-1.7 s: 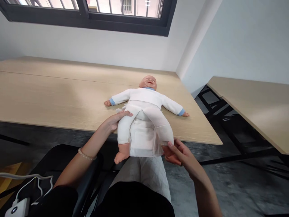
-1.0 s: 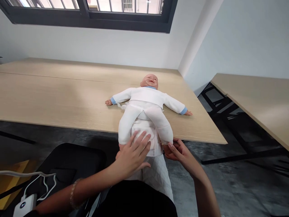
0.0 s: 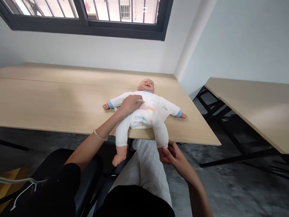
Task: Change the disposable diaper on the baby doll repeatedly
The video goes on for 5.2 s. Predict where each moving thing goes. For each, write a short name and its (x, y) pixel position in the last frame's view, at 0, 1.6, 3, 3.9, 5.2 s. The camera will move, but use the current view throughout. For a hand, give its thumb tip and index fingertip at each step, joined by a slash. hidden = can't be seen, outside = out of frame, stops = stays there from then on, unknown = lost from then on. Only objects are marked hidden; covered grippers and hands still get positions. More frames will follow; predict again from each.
left hand: (143, 101)/(142, 105) (144, 100)/(142, 102) (136, 111)/(135, 106) (145, 117)/(147, 105) (163, 120)/(159, 116)
right hand: (163, 146)/(161, 146) (153, 111)/(156, 108) (168, 113)/(163, 112) (155, 103)/(158, 101) (163, 113)/(164, 110)

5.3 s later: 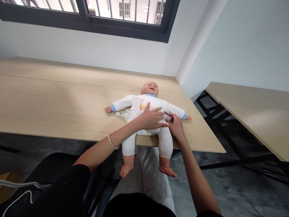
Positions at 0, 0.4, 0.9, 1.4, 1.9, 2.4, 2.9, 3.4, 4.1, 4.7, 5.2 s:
left hand: (168, 126)/(166, 121) (167, 127)/(164, 125) (166, 126)/(165, 118) (167, 127)/(163, 112) (166, 126)/(162, 114) (162, 123)/(161, 113) (140, 107)/(141, 110) (129, 120)/(129, 111) (124, 116)/(122, 118) (135, 111)/(131, 109) (140, 113)/(139, 109)
right hand: (166, 119)/(167, 116) (173, 114)/(174, 115) (159, 108)/(159, 110) (158, 110)/(155, 110) (158, 112)/(155, 114) (163, 113)/(157, 109) (159, 118)/(153, 112) (136, 122)/(131, 119) (133, 109)/(131, 111) (132, 109)/(130, 110) (141, 104)/(135, 102)

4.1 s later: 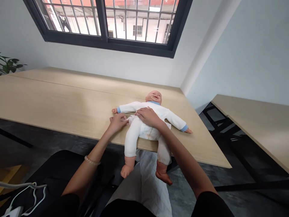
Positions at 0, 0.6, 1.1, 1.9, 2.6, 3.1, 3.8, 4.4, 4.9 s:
white printed disposable diaper: (147, 128) (148, 128) (149, 127) (149, 127) (152, 125) (153, 126) (149, 124) (149, 129) (149, 129)
left hand: (129, 120)/(126, 122) (139, 115)/(136, 113) (144, 117)/(143, 114) (148, 120)/(146, 119) (148, 130)/(149, 122) (146, 125)/(146, 122) (135, 112)/(133, 112) (131, 112)/(126, 109) (136, 114)/(134, 113)
right hand: (138, 114)/(136, 116) (137, 114)/(134, 115) (145, 110)/(140, 108) (144, 107)/(140, 108) (159, 137)/(162, 129) (159, 139)/(161, 129) (156, 129)/(156, 124) (136, 115)/(133, 115) (134, 111)/(135, 111)

